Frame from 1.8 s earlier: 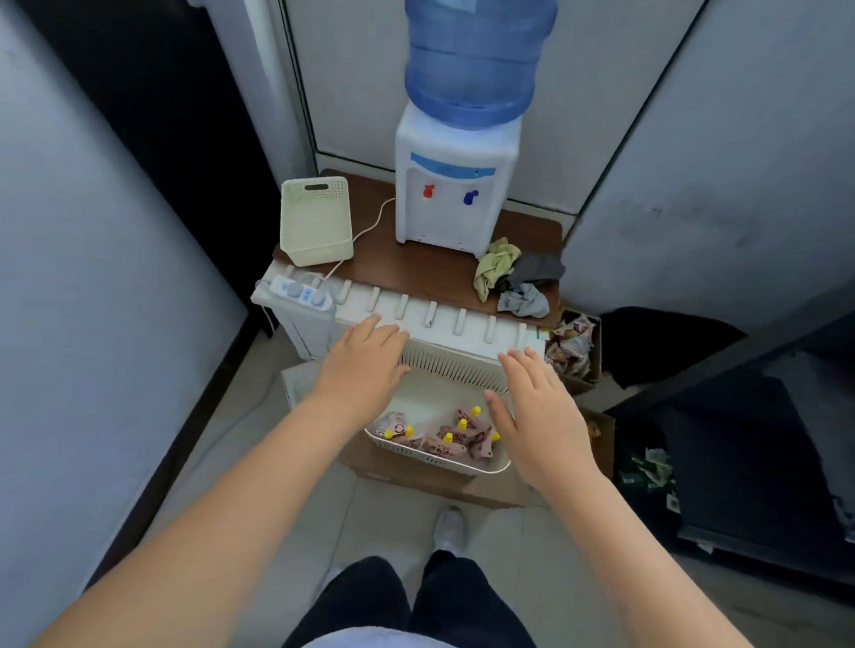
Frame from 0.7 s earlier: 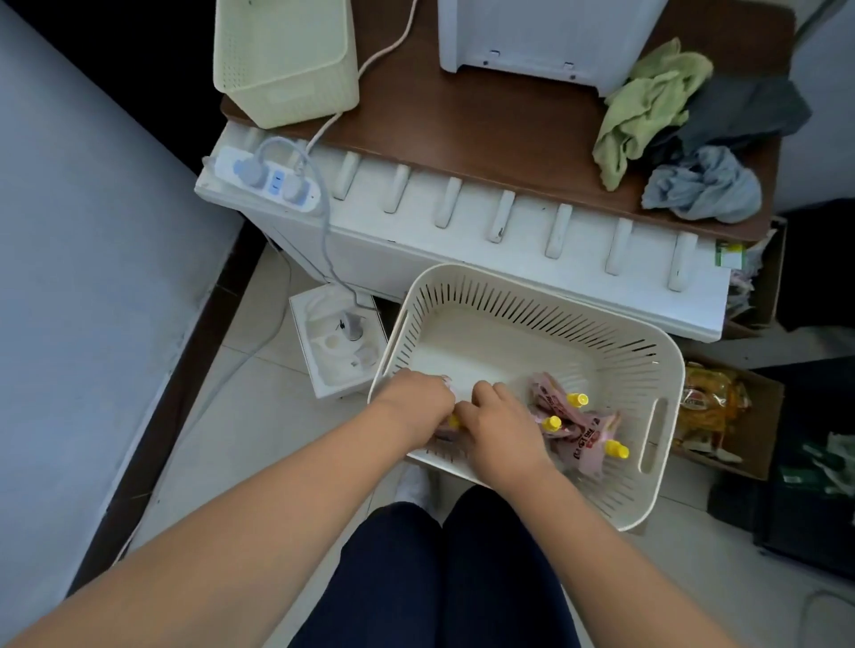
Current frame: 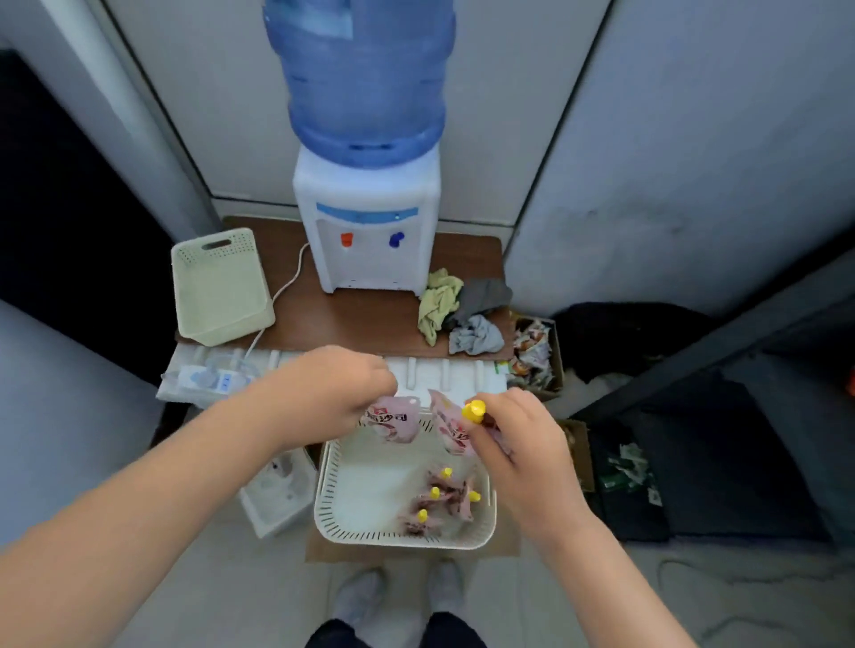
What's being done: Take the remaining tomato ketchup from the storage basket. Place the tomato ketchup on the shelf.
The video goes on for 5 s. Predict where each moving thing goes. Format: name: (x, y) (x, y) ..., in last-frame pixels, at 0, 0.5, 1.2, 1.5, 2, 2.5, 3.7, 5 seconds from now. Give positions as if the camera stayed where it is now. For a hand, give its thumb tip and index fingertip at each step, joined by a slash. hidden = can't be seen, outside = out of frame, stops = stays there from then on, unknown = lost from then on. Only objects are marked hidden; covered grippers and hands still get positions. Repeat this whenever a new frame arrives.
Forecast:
pink ketchup pouch with yellow cap: (393, 418) (684, 370) hidden hidden hidden hidden hidden hidden
pink ketchup pouch with yellow cap: (456, 428) outside hidden hidden hidden hidden hidden hidden
left hand: (368, 397)/(379, 397) (722, 305)/(731, 320) unknown
right hand: (467, 416)/(472, 422) outside unknown

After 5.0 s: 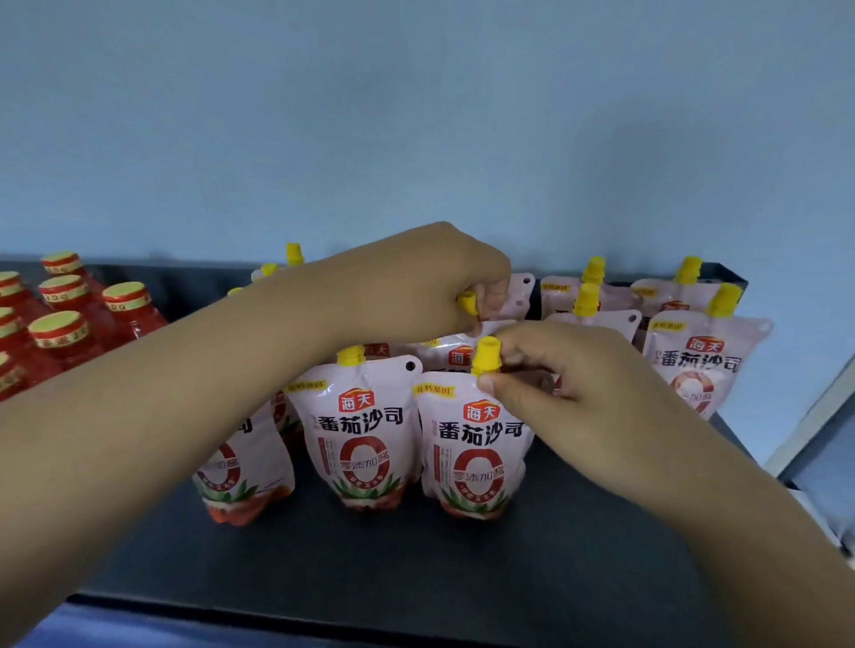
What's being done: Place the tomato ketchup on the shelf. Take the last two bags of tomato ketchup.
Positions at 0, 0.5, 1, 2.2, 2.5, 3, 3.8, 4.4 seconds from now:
left hand: (476, 319)/(492, 306) (550, 291)/(507, 281) outside/(837, 433) unknown
right hand: (487, 372)/(481, 383) (526, 356)/(588, 290) outside unknown

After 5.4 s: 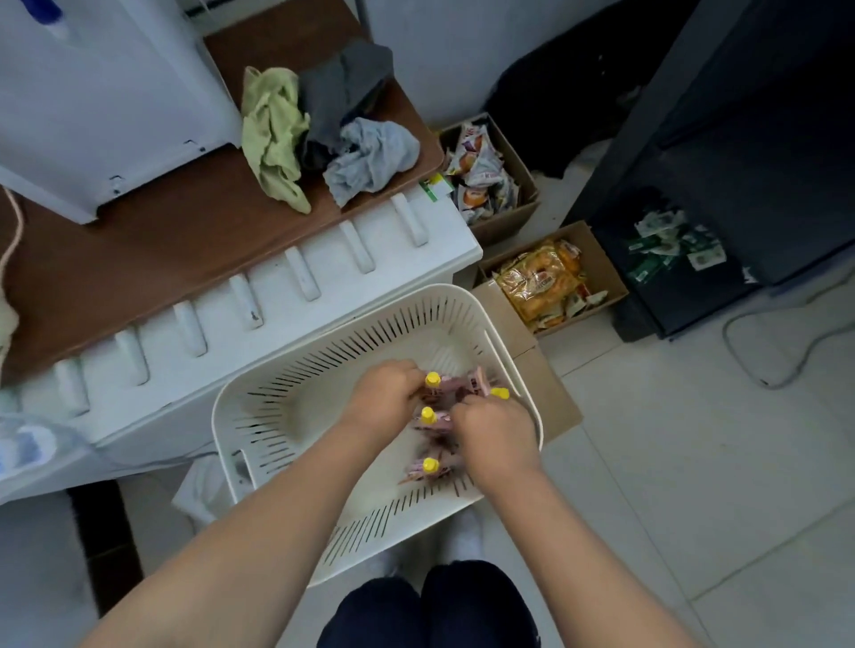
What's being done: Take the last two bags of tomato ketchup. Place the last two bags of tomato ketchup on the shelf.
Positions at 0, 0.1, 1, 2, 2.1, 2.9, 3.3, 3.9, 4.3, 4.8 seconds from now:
right hand: (472, 461)/(470, 446) (457, 441)/(466, 446) unknown

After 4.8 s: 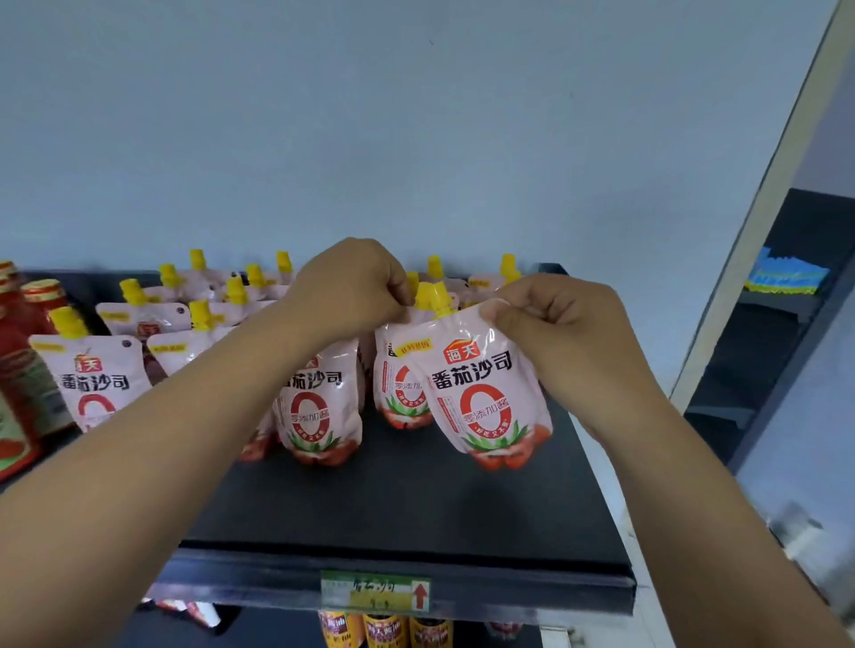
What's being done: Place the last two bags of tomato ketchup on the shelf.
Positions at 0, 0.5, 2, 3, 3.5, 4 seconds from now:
pink ketchup pouch with yellow cap: (405, 374) (385, 319) hidden hidden hidden hidden
pink ketchup pouch with yellow cap: (474, 385) (409, 387) hidden hidden hidden hidden
left hand: (403, 314)/(413, 311) (381, 306)/(384, 313) outside unknown
right hand: (492, 304)/(482, 319) (441, 329)/(424, 326) unknown

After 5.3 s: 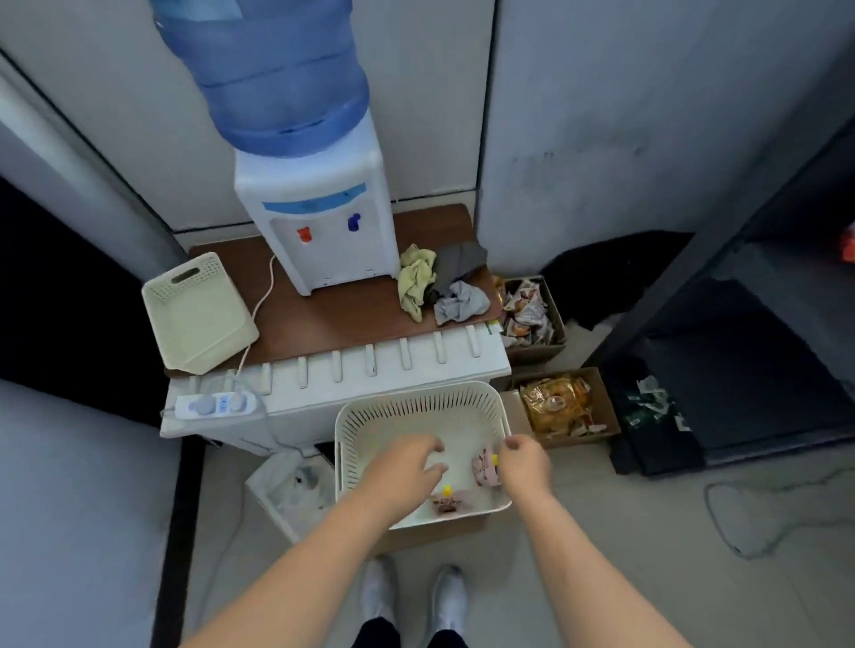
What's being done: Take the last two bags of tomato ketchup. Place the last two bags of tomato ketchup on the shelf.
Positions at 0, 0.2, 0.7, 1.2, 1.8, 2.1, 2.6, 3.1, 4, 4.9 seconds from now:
pink ketchup pouch with yellow cap: (448, 501) (448, 501) (446, 478) (426, 368) hidden hidden hidden hidden hidden hidden
pink ketchup pouch with yellow cap: (486, 468) (483, 446) (478, 445) (472, 359) hidden hidden hidden hidden hidden hidden
left hand: (445, 462)/(443, 446) (454, 478)/(447, 461) (434, 472)/(431, 475) (423, 356)/(424, 356) unknown
right hand: (508, 450)/(503, 448) (485, 454)/(484, 454) (484, 442)/(480, 454) (494, 359)/(491, 375) unknown

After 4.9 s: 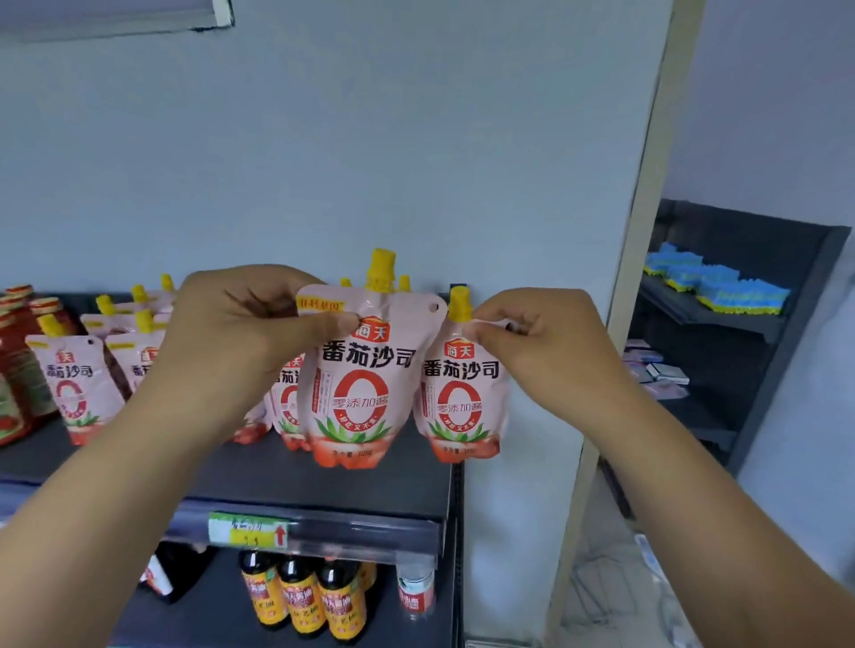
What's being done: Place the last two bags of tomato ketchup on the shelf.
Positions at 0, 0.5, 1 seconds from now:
pink ketchup pouch with yellow cap: (363, 377) (378, 350) (377, 347)
pink ketchup pouch with yellow cap: (461, 390) (426, 389) hidden
left hand: (349, 321)/(347, 305) (364, 302)/(363, 296) (363, 303)/(362, 297)
right hand: (474, 325)/(470, 340) (413, 320)/(425, 337) (413, 324)/(406, 335)

